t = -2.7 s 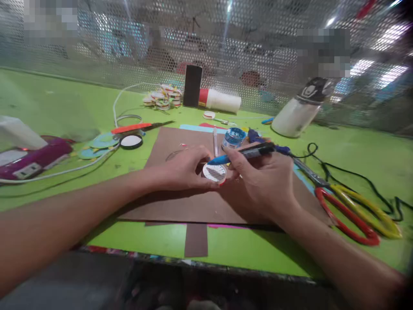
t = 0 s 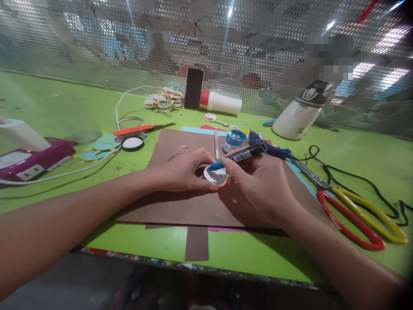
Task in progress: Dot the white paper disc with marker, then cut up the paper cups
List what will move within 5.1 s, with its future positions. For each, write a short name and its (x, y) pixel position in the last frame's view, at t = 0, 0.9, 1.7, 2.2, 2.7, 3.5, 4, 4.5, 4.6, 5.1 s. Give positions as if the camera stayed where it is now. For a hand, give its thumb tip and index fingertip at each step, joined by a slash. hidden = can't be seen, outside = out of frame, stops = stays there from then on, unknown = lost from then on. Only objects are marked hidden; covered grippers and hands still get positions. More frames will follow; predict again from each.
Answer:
blue and black marker: (237, 158) (248, 153) (237, 158) (236, 160) (240, 156) (250, 154) (245, 154) (240, 157) stops
right hand: (222, 159)/(220, 164) (232, 150)/(233, 160) (223, 157)/(223, 167) (221, 159)/(221, 166) (226, 152)/(229, 167) (239, 144)/(243, 167) (234, 152)/(234, 158) (225, 154)/(228, 161) (225, 154)/(228, 163) (225, 156)/(228, 166)

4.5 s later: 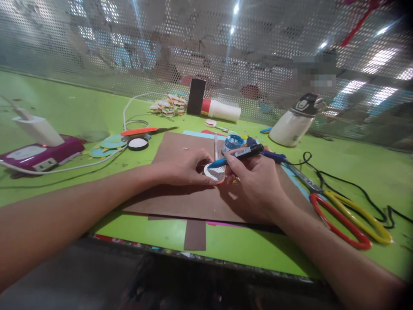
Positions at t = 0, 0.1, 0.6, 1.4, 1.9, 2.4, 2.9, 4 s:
right hand: (224, 154)/(226, 161) (223, 154)/(226, 163) (223, 155)/(226, 165) (217, 162)/(217, 167) (218, 160)/(219, 165) (226, 155)/(226, 163) (222, 156)/(221, 164) (220, 158)/(221, 163)

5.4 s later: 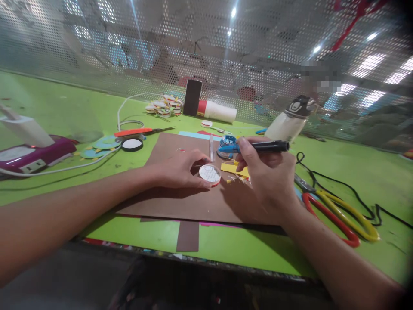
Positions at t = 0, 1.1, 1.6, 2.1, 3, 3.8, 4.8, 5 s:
blue and black marker: (254, 147) (234, 157) (235, 157) (234, 158) (231, 159) (233, 157) (280, 134) (288, 128)
right hand: (239, 140)/(238, 146) (224, 150)/(227, 164) (224, 151)/(226, 163) (223, 150)/(224, 163) (217, 154)/(220, 162) (219, 151)/(224, 160) (267, 125)/(270, 131) (279, 122)/(278, 125)

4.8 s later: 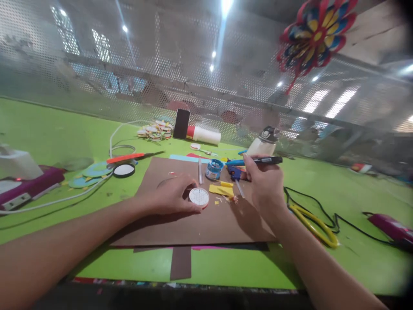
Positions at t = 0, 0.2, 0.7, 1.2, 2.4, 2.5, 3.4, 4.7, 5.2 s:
blue and black marker: (254, 162) (259, 157) (236, 156) (226, 160) (238, 161) (237, 162) (233, 154) (225, 173) (219, 177)
right hand: (244, 155)/(247, 159) (252, 152)/(252, 153) (225, 153)/(228, 162) (222, 156)/(223, 165) (241, 151)/(243, 163) (242, 151)/(242, 163) (225, 151)/(230, 160) (224, 160)/(227, 175) (215, 167)/(218, 183)

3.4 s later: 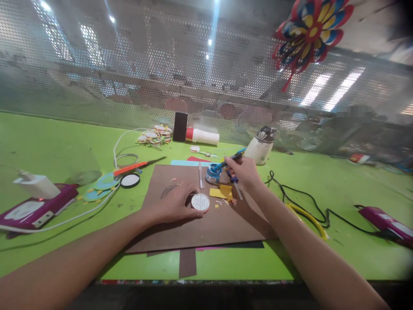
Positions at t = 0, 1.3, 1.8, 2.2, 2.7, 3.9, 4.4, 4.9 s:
blue and black marker: (230, 160) (223, 180) (217, 184) (215, 185) (214, 185) (219, 184) (216, 186) (215, 186)
right hand: (223, 158)/(227, 165) (222, 168)/(224, 182) (213, 176)/(217, 190) (210, 179)/(214, 190) (210, 180)/(213, 191) (215, 177)/(220, 192) (210, 181)/(215, 192) (210, 181)/(214, 192)

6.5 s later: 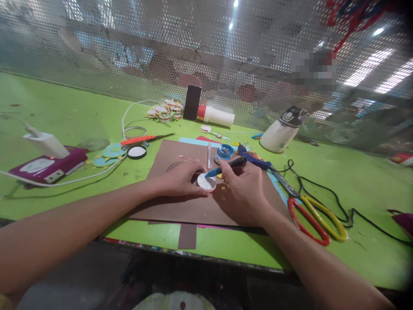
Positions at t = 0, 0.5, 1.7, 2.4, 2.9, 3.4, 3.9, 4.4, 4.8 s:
blue and black marker: (225, 168) (238, 160) (223, 165) (220, 167) (220, 169) (237, 160) (233, 163) (226, 165) (225, 166)
right hand: (222, 160)/(225, 174) (235, 149)/(233, 161) (216, 164)/(217, 168) (212, 169)/(213, 174) (209, 171)/(214, 177) (228, 155)/(230, 166) (226, 157)/(226, 163) (217, 162)/(218, 170) (217, 163)/(218, 170)

